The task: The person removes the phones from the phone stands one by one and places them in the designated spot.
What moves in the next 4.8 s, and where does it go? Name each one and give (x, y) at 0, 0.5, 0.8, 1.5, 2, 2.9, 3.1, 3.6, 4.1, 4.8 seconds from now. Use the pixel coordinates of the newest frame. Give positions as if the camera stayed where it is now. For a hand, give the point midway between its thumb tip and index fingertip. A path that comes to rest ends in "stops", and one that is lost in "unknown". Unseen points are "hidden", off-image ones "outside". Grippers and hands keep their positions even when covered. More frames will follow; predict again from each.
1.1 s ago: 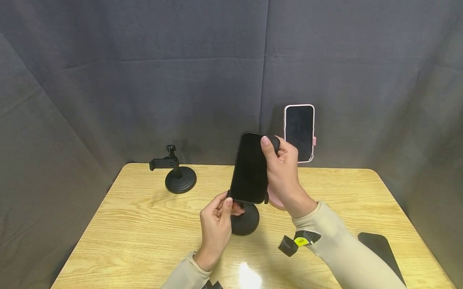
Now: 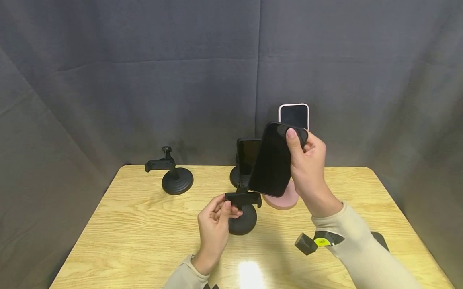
black smartphone: hidden (281, 164) (285, 169) (294, 179) (294, 191) (287, 205) (287, 206) (283, 212) (285, 212) (289, 217)
black phone stand with smooth round base: hidden (241, 209) (242, 209) (242, 208) (241, 208) (241, 208) (241, 209) (240, 209) (237, 207) (229, 206)

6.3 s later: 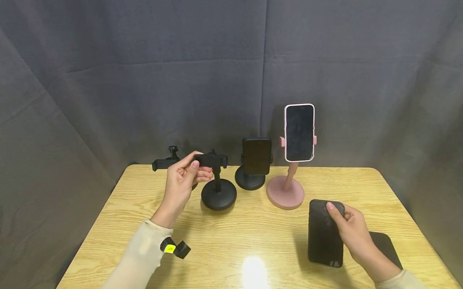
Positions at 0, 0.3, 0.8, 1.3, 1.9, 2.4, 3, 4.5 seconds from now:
black smartphone: (326, 233) (330, 235) (335, 239) (338, 246) (342, 251) (349, 255) (349, 256) (356, 257)
black phone stand with smooth round base: (217, 180) (216, 176) (214, 170) stops
left hand: (206, 157) (205, 152) (205, 148) (206, 145) (207, 146) stops
right hand: (319, 205) (324, 206) (329, 213) (329, 217) (331, 222) (337, 220) (335, 224) (341, 226)

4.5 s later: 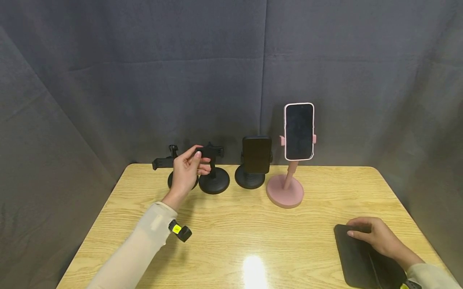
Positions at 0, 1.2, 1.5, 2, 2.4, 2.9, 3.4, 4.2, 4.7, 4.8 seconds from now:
left hand: (205, 148) (205, 149) (205, 149) (202, 149) (195, 150) (191, 155) (201, 165) (220, 176) (225, 178) (225, 178)
right hand: (340, 224) (339, 226) (339, 226) (340, 224) (343, 213) (339, 205) (324, 205) (299, 201) (289, 196) (289, 195)

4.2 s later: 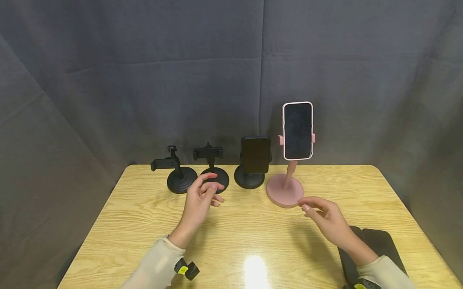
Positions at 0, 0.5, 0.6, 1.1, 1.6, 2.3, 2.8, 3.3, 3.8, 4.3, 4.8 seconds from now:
black smartphone in dark case: (255, 155) (255, 155) (255, 155) (255, 155) (255, 155) (255, 155) (255, 156) (255, 157) (252, 158) (254, 163) (255, 177)
black phone stand with round base: (250, 176) (250, 176) (250, 176) (250, 176) (250, 176) (250, 176) (250, 177) (249, 180) (248, 188) (248, 197) (246, 211)
left hand: (219, 177) (224, 178) (224, 178) (227, 174) (233, 166) (240, 155) (242, 154) (241, 156) (239, 156) (240, 162) (241, 175)
right hand: (299, 201) (289, 196) (288, 195) (282, 191) (275, 176) (268, 157) (265, 158) (265, 159) (264, 159) (266, 165) (266, 177)

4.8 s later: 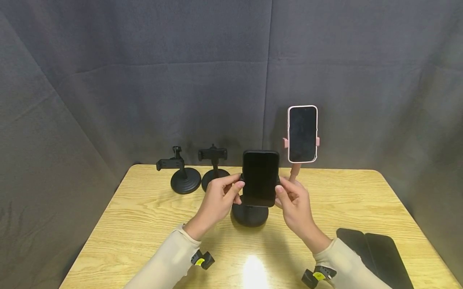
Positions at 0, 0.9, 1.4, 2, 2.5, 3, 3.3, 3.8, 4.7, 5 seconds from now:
black smartphone in dark case: (260, 178) (257, 195) (258, 204) (257, 203) (258, 201) (259, 199) (260, 199) (257, 201) stops
black phone stand with round base: (250, 212) (250, 225) stops
left hand: (245, 177) (243, 195) (244, 201) (244, 202) (244, 203) (245, 202) (246, 201) (244, 199) (247, 200) (248, 202)
right hand: (270, 179) (268, 194) (269, 200) (268, 202) (272, 202) (273, 201) (272, 201) (267, 188) (255, 181) (255, 182)

